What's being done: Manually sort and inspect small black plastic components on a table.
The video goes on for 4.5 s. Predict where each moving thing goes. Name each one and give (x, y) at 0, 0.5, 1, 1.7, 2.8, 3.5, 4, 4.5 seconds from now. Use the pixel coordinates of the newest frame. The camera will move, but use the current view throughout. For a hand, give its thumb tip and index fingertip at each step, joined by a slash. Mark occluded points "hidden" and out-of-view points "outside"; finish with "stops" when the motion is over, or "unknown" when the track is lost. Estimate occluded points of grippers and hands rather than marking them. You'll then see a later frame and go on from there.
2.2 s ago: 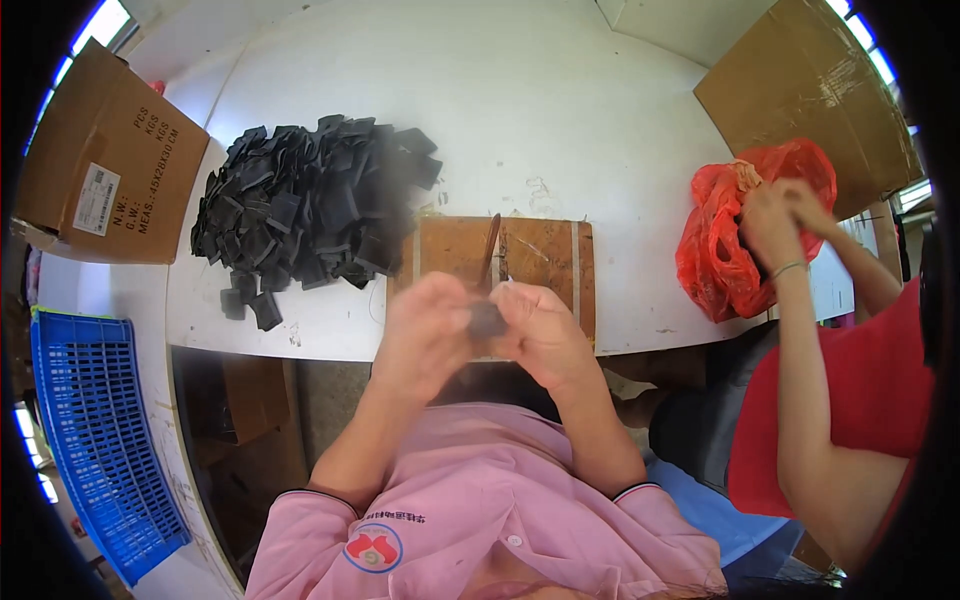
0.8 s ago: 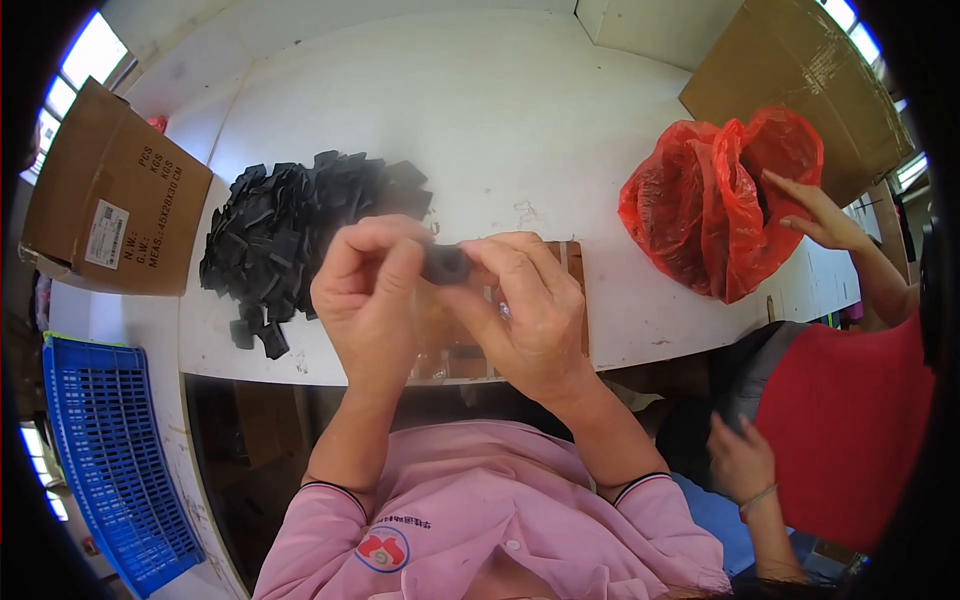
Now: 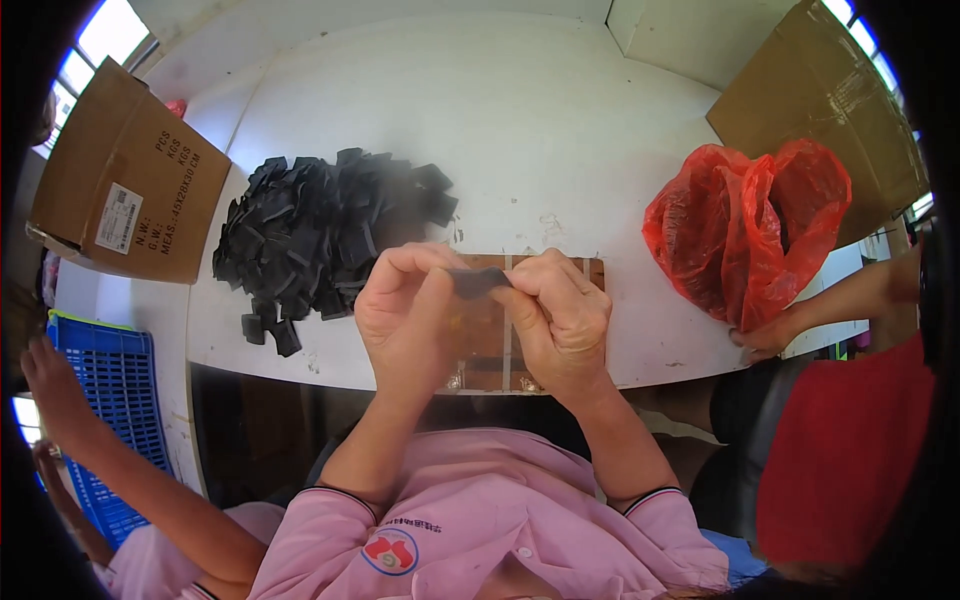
small black sleeve piece: (477, 282) (523, 242) (652, 154) stops
small black sleeve piece: hidden hidden hidden (504, 365) (512, 333) (491, 326) (491, 329) (486, 281)
left hand: (440, 276)/(444, 267) (457, 268)/(458, 275) (447, 188)/(441, 184) (459, 354)/(482, 342) (496, 326)/(499, 324) (472, 326)/(468, 301) (461, 326)/(464, 296) (452, 273)/(463, 244)
right hand: (492, 291)/(506, 287) (556, 246)/(549, 252) (568, 312)/(549, 322) (522, 338)/(514, 336) (528, 321)/(528, 319) (511, 325)/(518, 315) (514, 300)/(509, 336) (497, 238)/(496, 279)

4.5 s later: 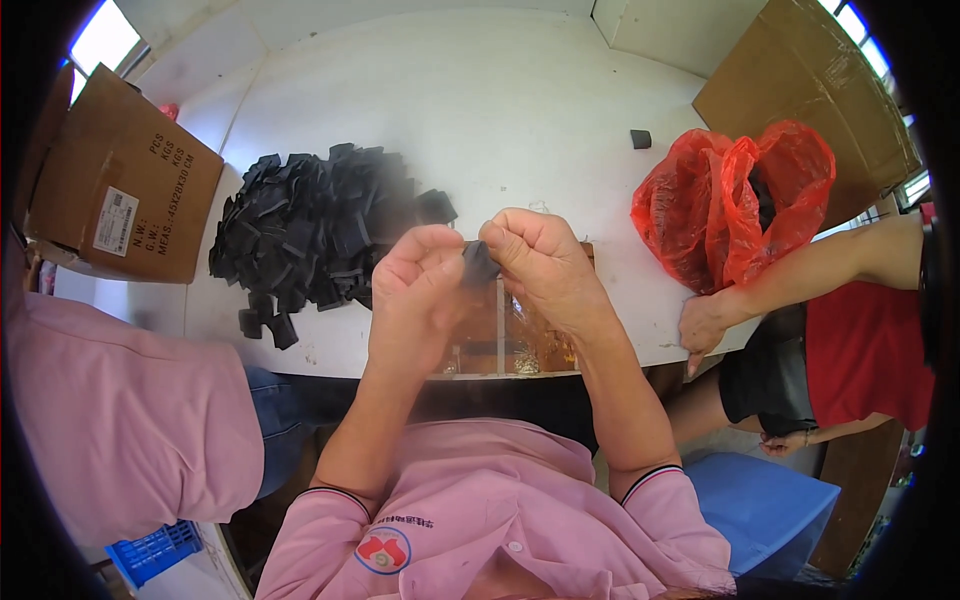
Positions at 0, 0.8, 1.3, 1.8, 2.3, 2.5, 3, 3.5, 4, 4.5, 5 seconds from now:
small black sleeve piece: (478, 264) (451, 255) (458, 263) (460, 280) (455, 272) (461, 250) (593, 147) stops
small black sleeve piece: (435, 208) (435, 208) (435, 208) (435, 208) (435, 208) (435, 208) (430, 202) (480, 343) (512, 329) (494, 304) (511, 315)
left hand: (444, 255)/(454, 227) (425, 242)/(434, 227) (419, 259)/(431, 250) (421, 273)/(438, 263) (461, 282)/(458, 269) (427, 229)/(428, 222) (435, 224)/(433, 220) (465, 316)/(474, 316) (492, 328)/(493, 329) (483, 313)/(481, 309) (488, 310)/(486, 293)
right hand: (487, 219)/(487, 260) (472, 285)/(499, 246) (478, 274)/(493, 253) (474, 278)/(488, 261) (490, 274)/(500, 269) (515, 233)/(515, 229) (530, 306)/(517, 311) (495, 319)/(482, 318) (520, 301)/(510, 303) (503, 312)/(507, 304) (526, 291)/(519, 307)

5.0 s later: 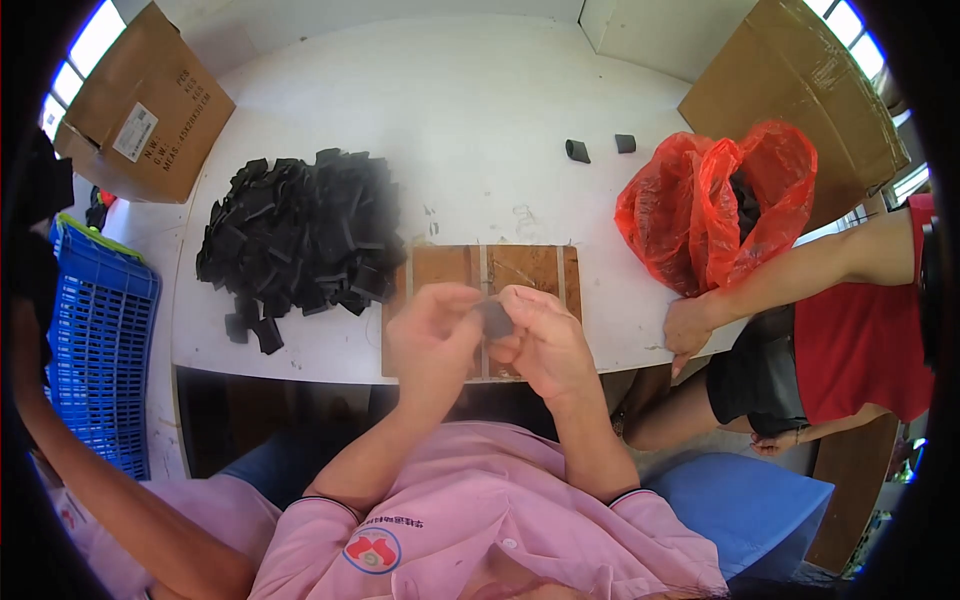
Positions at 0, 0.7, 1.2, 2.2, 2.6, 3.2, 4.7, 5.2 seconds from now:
small black sleeve piece: (494, 318) (449, 256) (479, 273) (474, 260) (461, 261) (446, 255) (487, 267) (606, 145)
left hand: (470, 313)/(469, 296) (408, 246)/(432, 231) (433, 260)/(433, 216) (453, 253)/(460, 244) (430, 247)/(440, 233) (392, 241)/(413, 241) (455, 276)/(452, 264) (408, 234)/(402, 221)
right hand: (508, 294)/(501, 309) (462, 219)/(455, 257) (494, 262)/(502, 229) (467, 276)/(480, 261) (459, 283)/(476, 252) (459, 266)/(480, 255) (481, 264)/(492, 257) (546, 275)/(528, 285)

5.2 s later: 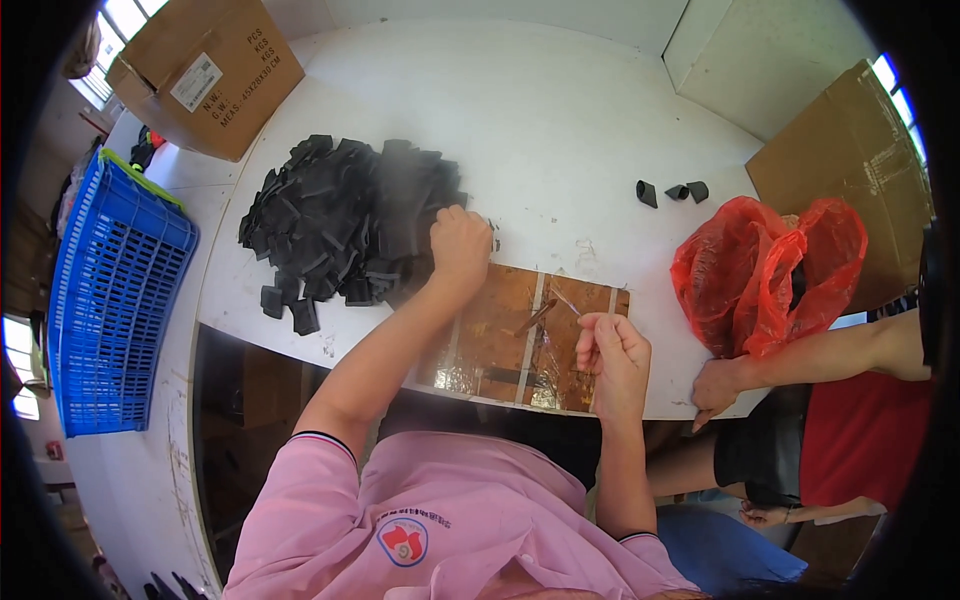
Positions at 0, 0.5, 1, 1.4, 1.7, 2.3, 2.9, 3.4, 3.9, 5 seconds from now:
small black sleeve piece: hidden hidden hidden hidden hidden (512, 354) (527, 353) (532, 302) (512, 287) (529, 288)
small black sleeve piece: hidden hidden (499, 282) (507, 294) (502, 280) (498, 305) stops
left hand: (470, 241)/(467, 227) (431, 283)/(431, 260) (477, 305)/(481, 288) (487, 313)/(496, 295) (490, 295)/(489, 292) (502, 360)/(501, 352) (499, 336)/(505, 317) (530, 290)/(519, 241) (481, 285)/(496, 264) (519, 301)/(529, 284)
right hand: (604, 317)/(583, 322) (578, 347)/(561, 355) (571, 356)/(556, 364) (564, 360)/(548, 367) (561, 365)/(547, 373) (521, 362)/(532, 348) (558, 330)/(548, 358) (561, 286)/(555, 292) (535, 314)/(554, 293) (540, 299)/(558, 291)

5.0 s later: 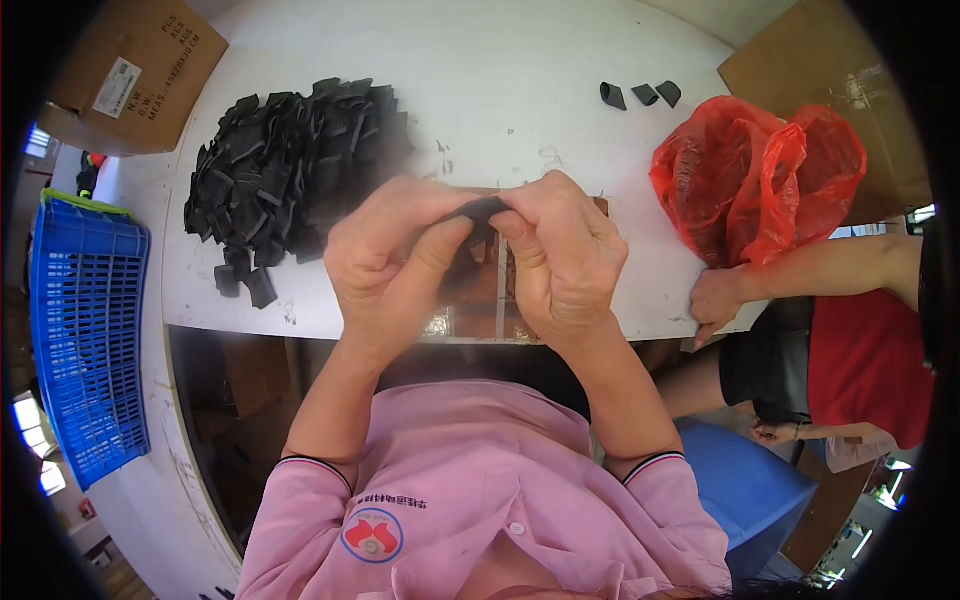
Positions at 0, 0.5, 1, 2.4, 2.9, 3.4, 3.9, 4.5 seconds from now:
small black sleeve piece: (478, 211) (566, 110) stops
small black sleeve piece: hidden (444, 278) (491, 294) (488, 251) (478, 225) (491, 226) (457, 229) (613, 114)
left hand: (463, 227)/(471, 204) (443, 306)/(456, 287) (459, 300)/(461, 282) (429, 255)/(466, 211) (432, 209)/(452, 187) (464, 223)/(473, 199) (428, 224)/(433, 207) (465, 298)/(453, 277)
right hand: (487, 220)/(507, 206) (510, 277)/(504, 292) (499, 274)/(488, 276) (513, 198)/(512, 243) (494, 185)/(493, 230) (476, 265)/(511, 208) (486, 243)/(500, 229) (530, 271)/(519, 288)

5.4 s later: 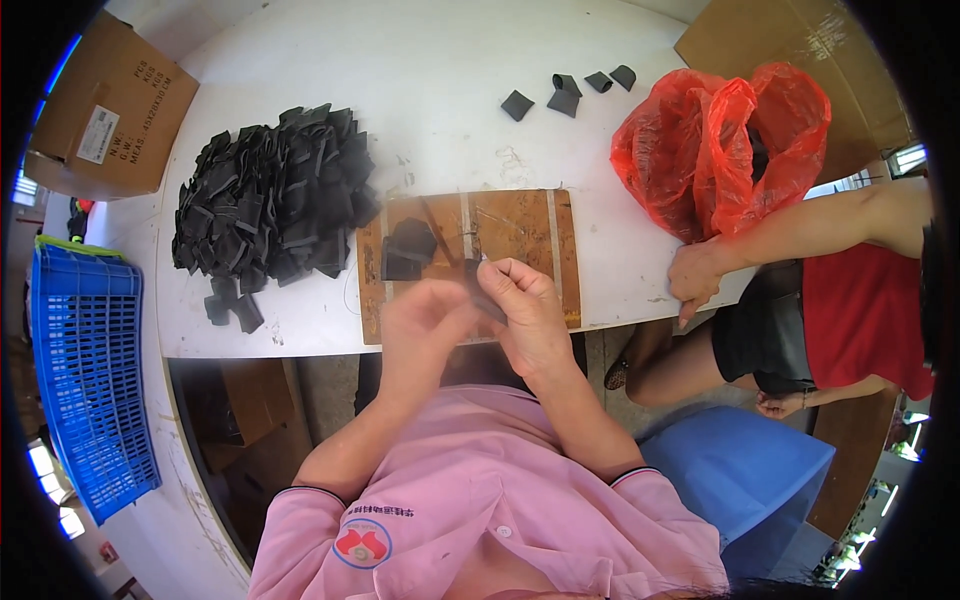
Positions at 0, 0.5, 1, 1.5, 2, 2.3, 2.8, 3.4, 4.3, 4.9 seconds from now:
small black sleeve piece: (485, 300) (453, 278) (444, 281) (413, 240) (424, 224) (397, 215) (406, 207) (401, 207) (585, 84) (585, 84)
small black sleeve piece: (414, 238) (414, 238) (414, 238) hidden hidden hidden hidden hidden (407, 229) (443, 267)
left hand: (473, 310)/(469, 302) (446, 294)/(447, 293) (436, 280)/(433, 266) (380, 236)/(411, 188) (402, 209)/(384, 150) (380, 210)/(379, 195) (375, 206)/(385, 200) (403, 223)/(410, 190) (399, 245)/(398, 237) (420, 274)/(413, 267)
right hand: (492, 260)/(478, 276) (474, 281)/(490, 266) (466, 276)/(470, 266) (451, 180)/(457, 228) (449, 197)/(465, 178) (419, 251)/(439, 198) (450, 230)/(462, 218) (429, 231)/(443, 220) (482, 267)/(474, 276) (462, 275)/(467, 265)

